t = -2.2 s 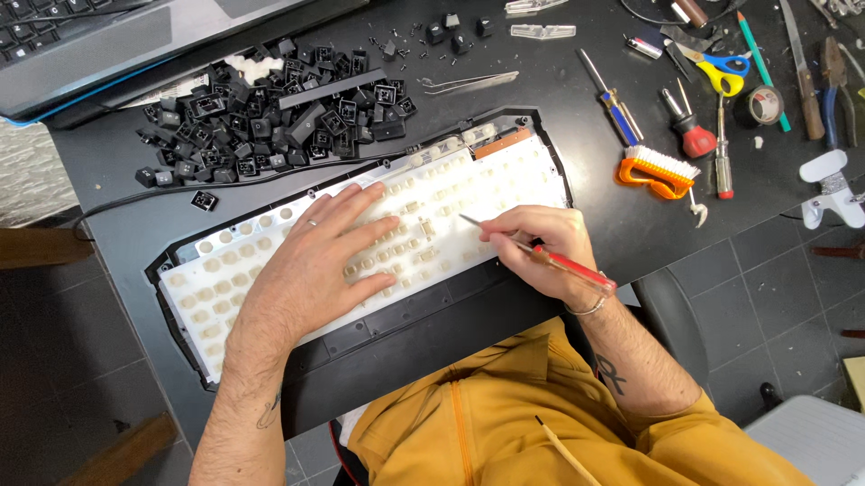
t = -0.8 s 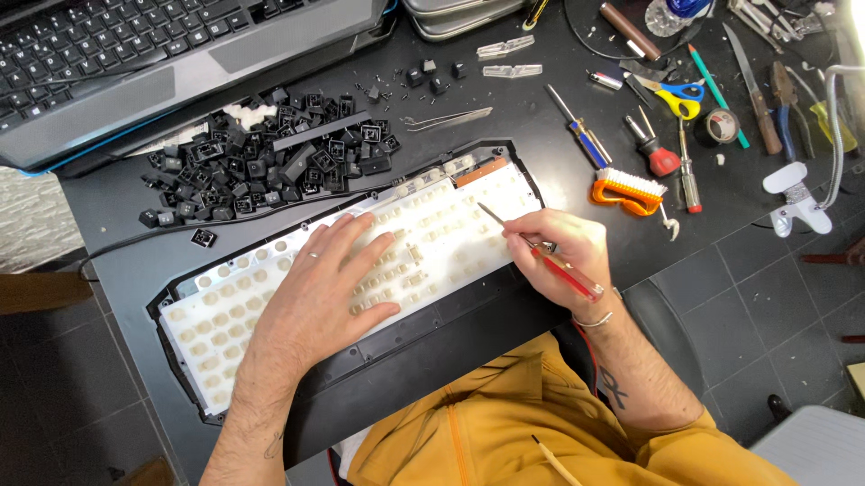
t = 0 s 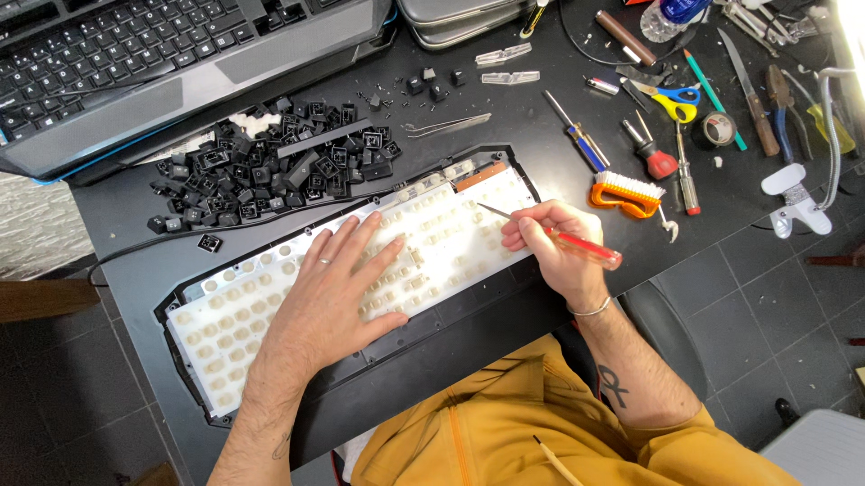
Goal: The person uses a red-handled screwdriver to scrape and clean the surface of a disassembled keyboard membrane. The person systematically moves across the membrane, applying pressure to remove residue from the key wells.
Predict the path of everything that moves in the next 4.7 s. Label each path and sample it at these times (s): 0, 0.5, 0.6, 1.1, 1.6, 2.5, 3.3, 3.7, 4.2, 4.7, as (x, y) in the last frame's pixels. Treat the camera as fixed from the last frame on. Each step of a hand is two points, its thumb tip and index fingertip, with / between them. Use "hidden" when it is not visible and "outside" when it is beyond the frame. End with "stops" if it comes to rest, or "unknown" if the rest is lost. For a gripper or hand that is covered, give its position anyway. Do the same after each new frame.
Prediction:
red-handled flathead screwdriver: (550, 234) (561, 219) (562, 207) (546, 145) (551, 152) (556, 150) (542, 158) (540, 157) (526, 250) (514, 250)
right hand: (522, 218)/(513, 220) (532, 200)/(526, 204) (527, 194)/(526, 192) (522, 149)/(513, 162) (521, 156)/(515, 170) (519, 157)/(517, 169) (508, 168)/(504, 177) (506, 169)/(502, 177) (499, 227)/(497, 227) (487, 230)/(486, 227)

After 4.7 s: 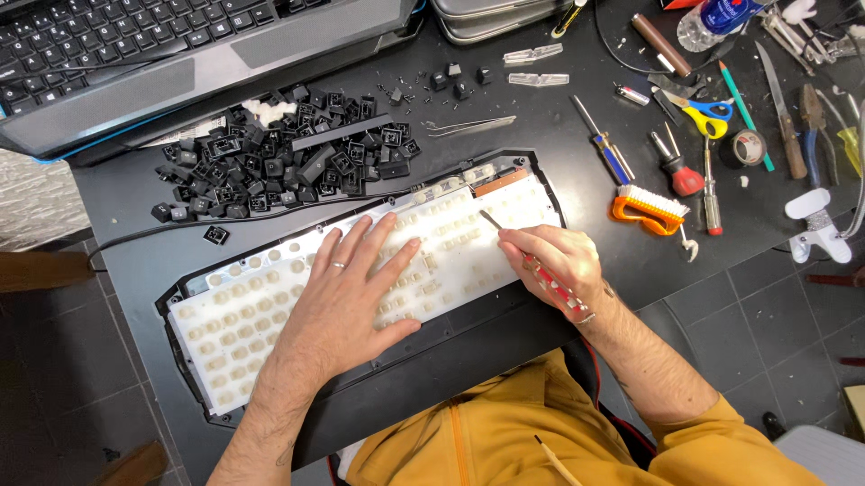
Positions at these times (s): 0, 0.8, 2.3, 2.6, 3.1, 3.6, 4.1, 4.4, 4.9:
red-handled flathead screwdriver: (534, 266) (524, 273) (529, 269) (526, 267) (545, 272) (622, 249) (627, 224) (558, 264) (567, 248)
right hand: (506, 243)/(506, 239) (498, 250)/(499, 242) (504, 244)/(501, 241) (499, 244)/(500, 239) (517, 234)/(518, 239) (589, 208)/(594, 204) (569, 218)/(569, 235) (523, 230)/(528, 238) (518, 221)/(527, 233)

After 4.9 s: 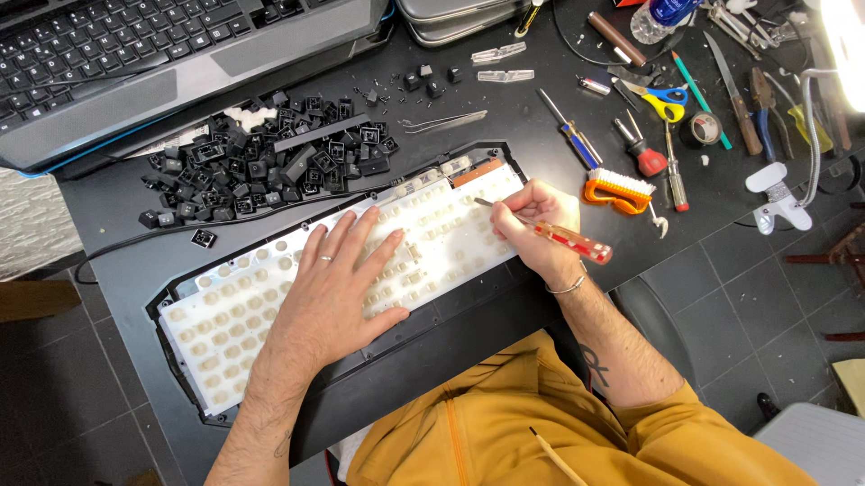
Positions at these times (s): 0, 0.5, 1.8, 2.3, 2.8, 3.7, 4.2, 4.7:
red-handled flathead screwdriver: (542, 229) (547, 233) (526, 259) (523, 261) (552, 170) (542, 143) (540, 142) (557, 218)
right hand: (494, 207)/(503, 217) (502, 207)/(511, 216) (498, 220)/(502, 219) (499, 220)/(499, 218) (512, 184)/(508, 161) (497, 182)/(494, 157) (496, 178)/(498, 159) (499, 204)/(513, 190)

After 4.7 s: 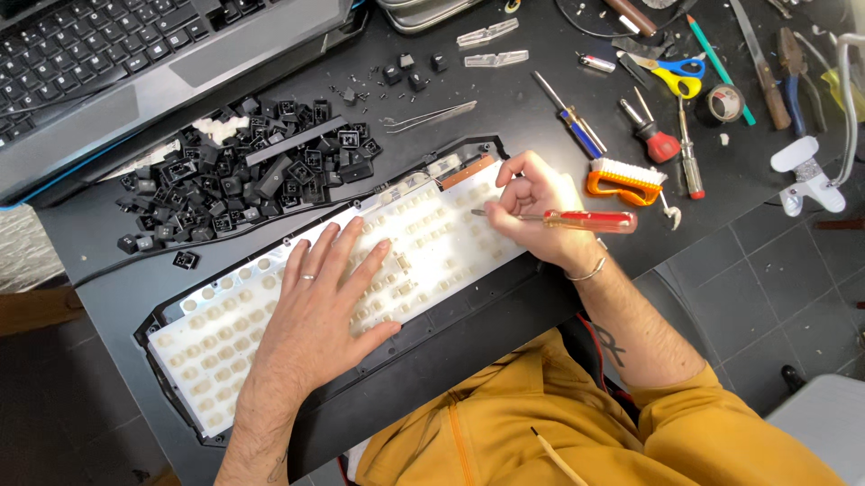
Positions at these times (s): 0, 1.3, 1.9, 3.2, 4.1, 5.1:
red-handled flathead screwdriver: (553, 219) (510, 280) (465, 286) (450, 294) (443, 301) (459, 281)
left hand: (399, 326)/(385, 243) (393, 316)/(353, 233) stops
right hand: (490, 205)/(504, 190) (446, 246)/(455, 248) (412, 260)/(420, 266) (398, 266)/(403, 272) (392, 264)/(399, 276) (405, 250)/(412, 260)

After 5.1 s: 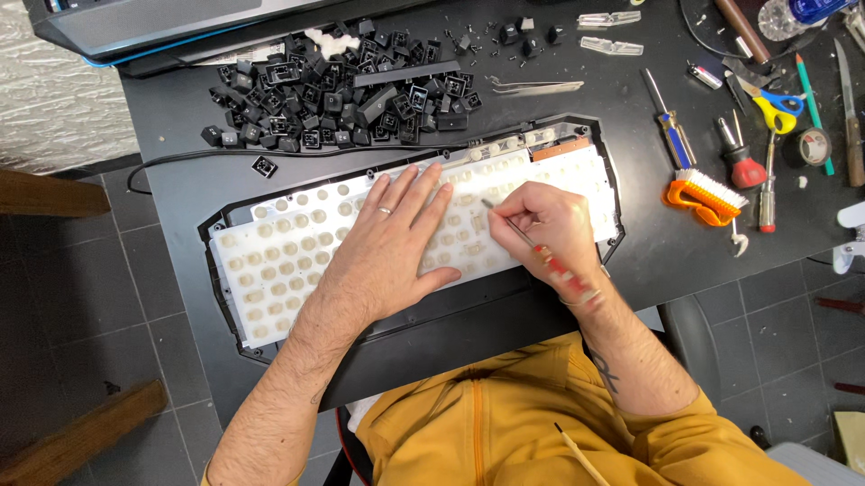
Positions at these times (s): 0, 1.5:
red-handled flathead screwdriver: (541, 252) (560, 290)
right hand: (491, 210)/(497, 221) (499, 250)/(504, 248)

